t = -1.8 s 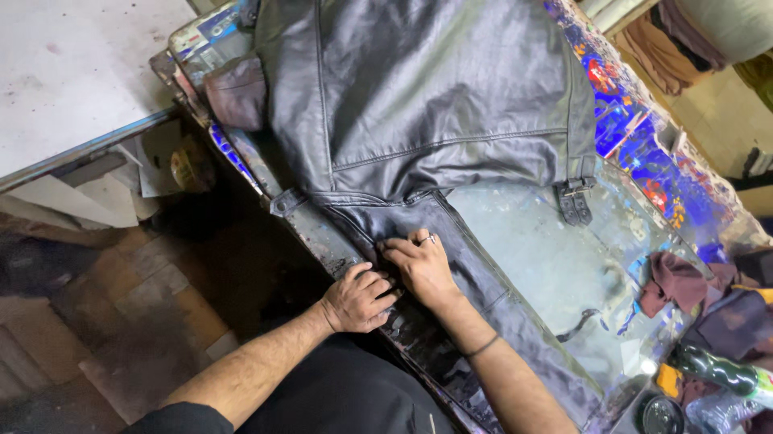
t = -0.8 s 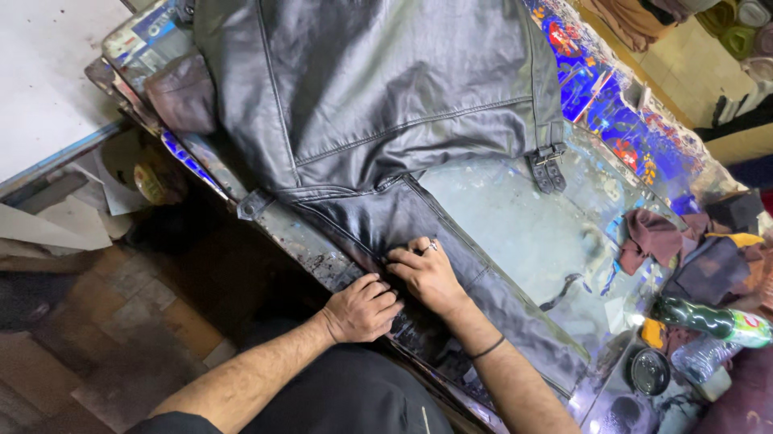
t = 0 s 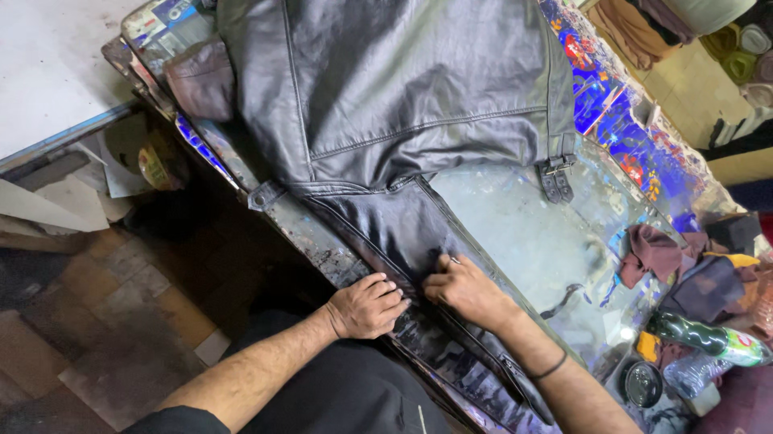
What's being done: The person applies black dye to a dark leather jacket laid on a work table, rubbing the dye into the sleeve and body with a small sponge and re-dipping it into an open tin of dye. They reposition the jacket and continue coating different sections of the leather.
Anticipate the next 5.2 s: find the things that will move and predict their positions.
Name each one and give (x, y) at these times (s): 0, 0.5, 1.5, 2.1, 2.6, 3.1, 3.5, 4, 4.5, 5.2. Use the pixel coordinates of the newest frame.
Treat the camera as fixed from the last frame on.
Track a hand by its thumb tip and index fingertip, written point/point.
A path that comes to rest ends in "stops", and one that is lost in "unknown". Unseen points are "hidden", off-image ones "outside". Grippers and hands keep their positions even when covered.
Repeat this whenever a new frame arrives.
small dye-blackened sponge: (436, 269) (427, 266) (443, 295) (477, 290) (446, 273) (389, 266) (397, 280) (462, 378) (452, 352) (431, 322)
left hand: (402, 318)/(413, 298) (401, 318)/(412, 298) (395, 320)/(408, 299) (389, 309)/(403, 293) (331, 191)/(342, 158) (312, 190)/(332, 165) (336, 208)/(361, 191) (342, 228)/(377, 213) (348, 226)/(381, 211) (349, 224)/(381, 209)
right hand: (439, 299)/(432, 295) (430, 288)/(424, 286) (449, 316)/(440, 305) (466, 309)/(477, 296) (442, 297)/(444, 277) (381, 298)/(381, 265) (390, 299)/(398, 280) (437, 380)/(456, 367) (428, 366)/(444, 342) (428, 352)/(437, 331)

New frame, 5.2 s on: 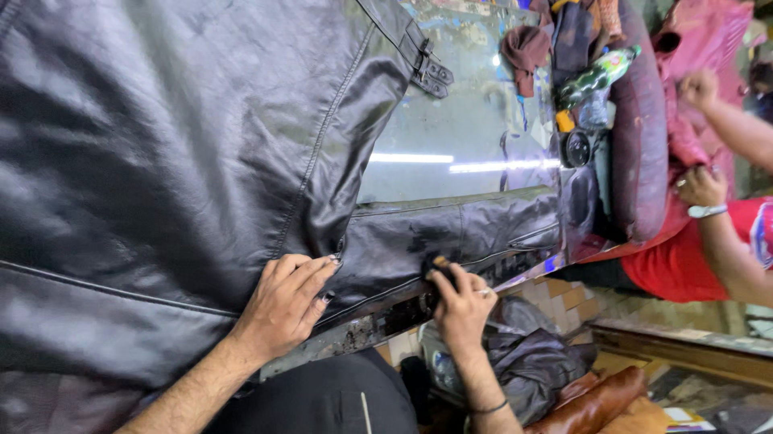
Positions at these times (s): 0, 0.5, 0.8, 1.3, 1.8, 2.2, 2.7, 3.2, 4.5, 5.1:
small dye-blackened sponge: (437, 268) (431, 275) (398, 284) (418, 283) (391, 276) (334, 269) (441, 252) (450, 243) (395, 245) (356, 233)
left hand: (325, 301)/(333, 262) (322, 300)/(331, 260) (322, 299)/(332, 260) (325, 295)/(334, 259) (320, 297)/(312, 256) (278, 328)/(259, 269) (287, 298)/(266, 256) (333, 306)/(324, 261) (313, 310)/(308, 261) (317, 312)/(312, 266)
right hand: (456, 288)/(449, 270) (423, 298)/(415, 279) (398, 303)/(391, 285) (417, 296)/(416, 282) (408, 295)/(396, 281) (351, 307)/(341, 303) (454, 261)/(434, 259) (459, 254)/(449, 242) (399, 265)/(390, 257) (376, 245)/(368, 232)

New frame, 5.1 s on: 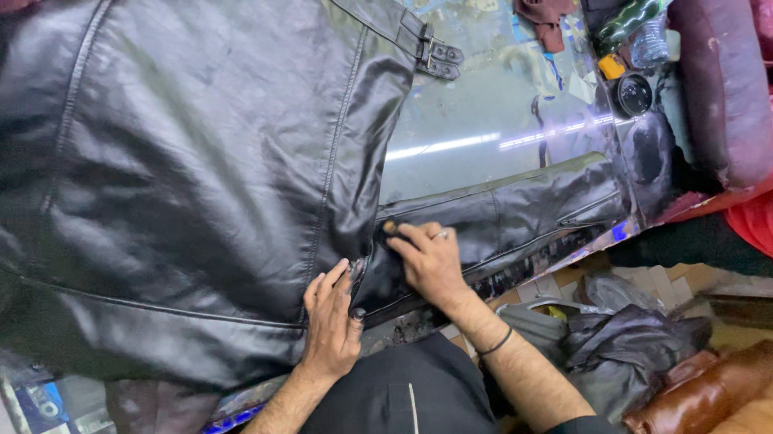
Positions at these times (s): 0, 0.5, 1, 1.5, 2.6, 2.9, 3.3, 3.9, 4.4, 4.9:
small dye-blackened sponge: (393, 231) (481, 214) (502, 189) (502, 188) (517, 192) (470, 207) (396, 222) (363, 275) (371, 244) (446, 215)
left hand: (361, 313)/(352, 270) (362, 314)/(354, 272) (363, 315)/(357, 270) (370, 312)/(361, 267) (376, 305)/(367, 263) (375, 298)/(362, 253) (365, 292)/(354, 249) (347, 277)/(327, 226) (356, 279)/(351, 234) (355, 282)/(348, 237)
right hand: (414, 240)/(404, 229) (481, 233)/(472, 224) (501, 208)/(495, 195) (508, 207)/(495, 192) (509, 218)/(497, 203) (467, 226)/(456, 214) (404, 238)/(397, 224) (389, 289)/(371, 284) (398, 255)/(384, 241) (458, 238)/(444, 227)

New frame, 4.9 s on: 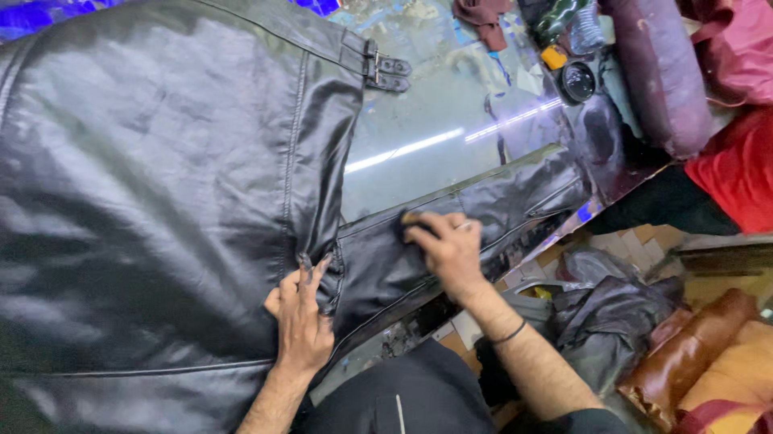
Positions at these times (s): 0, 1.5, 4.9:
small dye-blackened sponge: (413, 224) (422, 269) hidden
crumpled maroon cloth: (483, 16) (483, 16) (465, 11)
right hand: (429, 245)/(413, 236) (436, 294)/(421, 284) (453, 1)/outside

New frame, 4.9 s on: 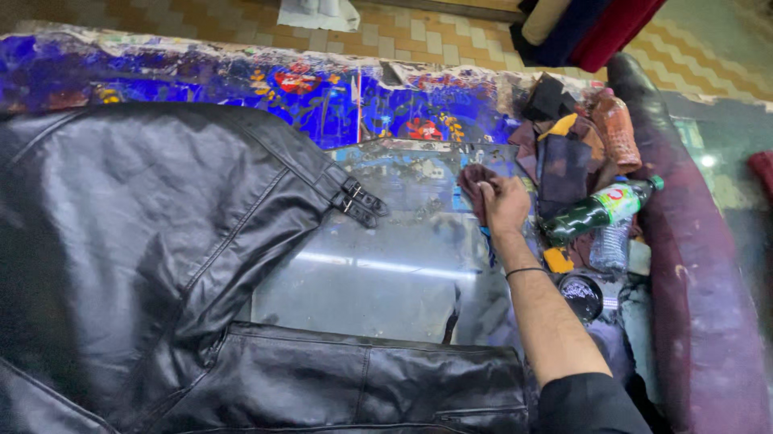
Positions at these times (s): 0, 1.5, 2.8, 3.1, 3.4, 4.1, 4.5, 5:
small dye-blackened sponge: hidden hidden hidden (580, 363) (591, 364) (359, 364) (256, 343) (254, 335)
crumpled maroon cloth: (478, 189) (483, 215) (469, 201) stops
right hand: (476, 176)/(488, 175) (486, 206)/(499, 205) (499, 267)/(513, 248) (557, 332)/(580, 323) (588, 340)/(612, 336) (375, 368)/(370, 333) (259, 366)/(257, 350) (247, 347)/(252, 339)

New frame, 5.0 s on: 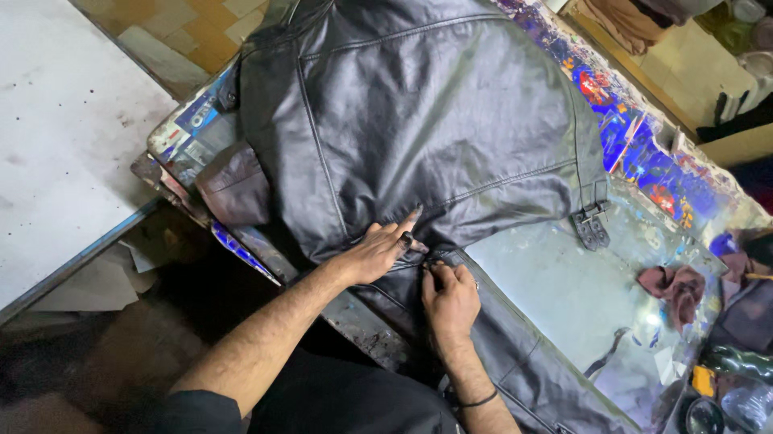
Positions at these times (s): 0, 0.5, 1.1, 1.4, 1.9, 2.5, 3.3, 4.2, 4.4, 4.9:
small dye-blackened sponge: (436, 266) (431, 269) (410, 270) (425, 271) (494, 315) (464, 260) (422, 270) (555, 326) outside outside
left hand: (413, 240)/(419, 203) (416, 236)/(423, 205) (416, 237)/(423, 206) (416, 235)/(424, 205) (420, 254)/(440, 233) (431, 234)/(441, 197) (430, 227)/(444, 199) (405, 247)/(418, 224) (350, 273)/(359, 251) (319, 289)/(334, 259)
right hand: (424, 272)/(431, 268) (424, 275)/(431, 272) (405, 286)/(407, 273) (419, 278)/(425, 270) (508, 315)/(496, 296) (444, 274)/(447, 261) (413, 289)/(417, 277) (546, 344)/(558, 335) (660, 416)/(687, 420) outside

